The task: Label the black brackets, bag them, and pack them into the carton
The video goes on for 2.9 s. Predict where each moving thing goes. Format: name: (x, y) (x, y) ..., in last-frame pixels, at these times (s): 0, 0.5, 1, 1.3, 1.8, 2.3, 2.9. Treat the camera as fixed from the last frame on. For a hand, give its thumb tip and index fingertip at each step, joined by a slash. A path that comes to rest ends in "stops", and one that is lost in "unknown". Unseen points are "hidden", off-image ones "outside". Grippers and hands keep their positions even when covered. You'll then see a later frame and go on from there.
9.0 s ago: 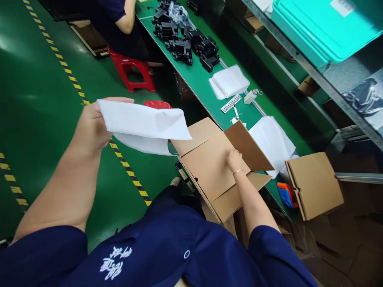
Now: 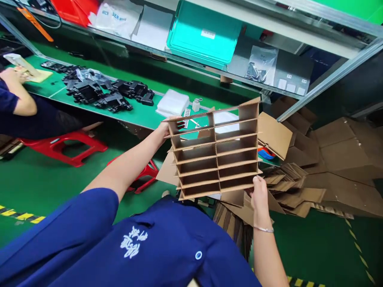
cardboard grid divider: (217, 153) (211, 169) (206, 166) (206, 168) (209, 170) (207, 170) (207, 167)
right hand: (254, 177)/(254, 176) (232, 199)/(234, 204) (230, 188)/(232, 191) (234, 166)/(233, 171) (234, 170)/(234, 173) (222, 167)/(227, 164) (228, 164)/(229, 163)

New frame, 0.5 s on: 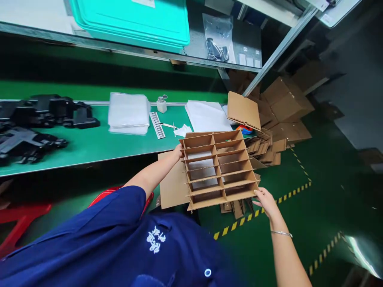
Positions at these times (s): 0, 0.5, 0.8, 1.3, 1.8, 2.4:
cardboard grid divider: (218, 169) (212, 169) stops
right hand: (254, 189)/(255, 190) (244, 178)/(245, 179) (235, 156)/(233, 159) (234, 158)/(233, 159) (220, 158)/(221, 153) (229, 156)/(226, 153)

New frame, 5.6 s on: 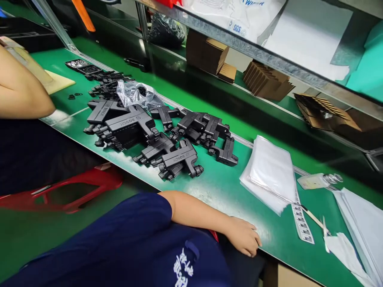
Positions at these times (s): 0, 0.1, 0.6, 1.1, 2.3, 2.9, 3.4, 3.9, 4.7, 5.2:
black plastic bracket: (180, 158) (180, 158) (181, 151) (230, 192) (248, 203) (247, 208) (236, 201) (235, 198) (242, 195) (249, 196)
left hand: (248, 258)/(245, 260) (248, 259)/(246, 261) (177, 160)/(177, 144) (246, 202)/(247, 191) (260, 211)/(254, 188) (252, 212)/(250, 192) (251, 195)/(243, 181) (251, 205)/(249, 185) (249, 176)/(247, 176) (258, 189)/(249, 177)

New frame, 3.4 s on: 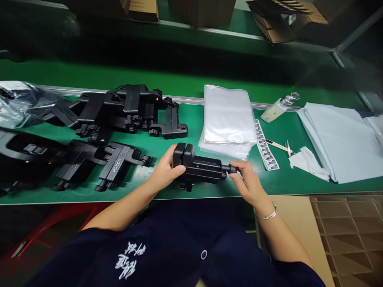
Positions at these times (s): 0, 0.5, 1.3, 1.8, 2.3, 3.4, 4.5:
black plastic bracket: (200, 167) (200, 165) (206, 159) (212, 157) (211, 154) (209, 149) (215, 163)
left hand: (185, 165)/(185, 150) (192, 174)/(188, 152) (182, 144)/(192, 142) (188, 157)/(191, 143) (189, 154)/(192, 142) unknown
right hand: (231, 174)/(228, 165) (236, 160)/(226, 160) (225, 163)/(225, 159) (228, 157)/(225, 163) (228, 158)/(224, 161) (224, 170)/(227, 151) (238, 170)/(232, 159)

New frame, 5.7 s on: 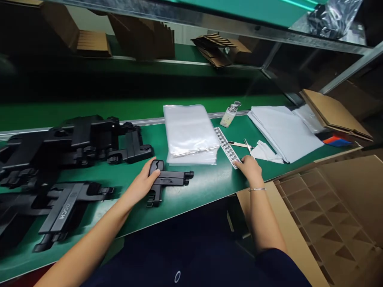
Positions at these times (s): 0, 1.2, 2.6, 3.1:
strip of barcode labels: (227, 148) (226, 157) (214, 157) (214, 157)
left hand: (159, 168)/(155, 156) (229, 175)/(229, 168) (168, 178)/(173, 168) (168, 178)/(174, 169)
right hand: (237, 161)/(242, 161) (235, 172)/(233, 172) (179, 176)/(183, 181) (178, 176)/(183, 181)

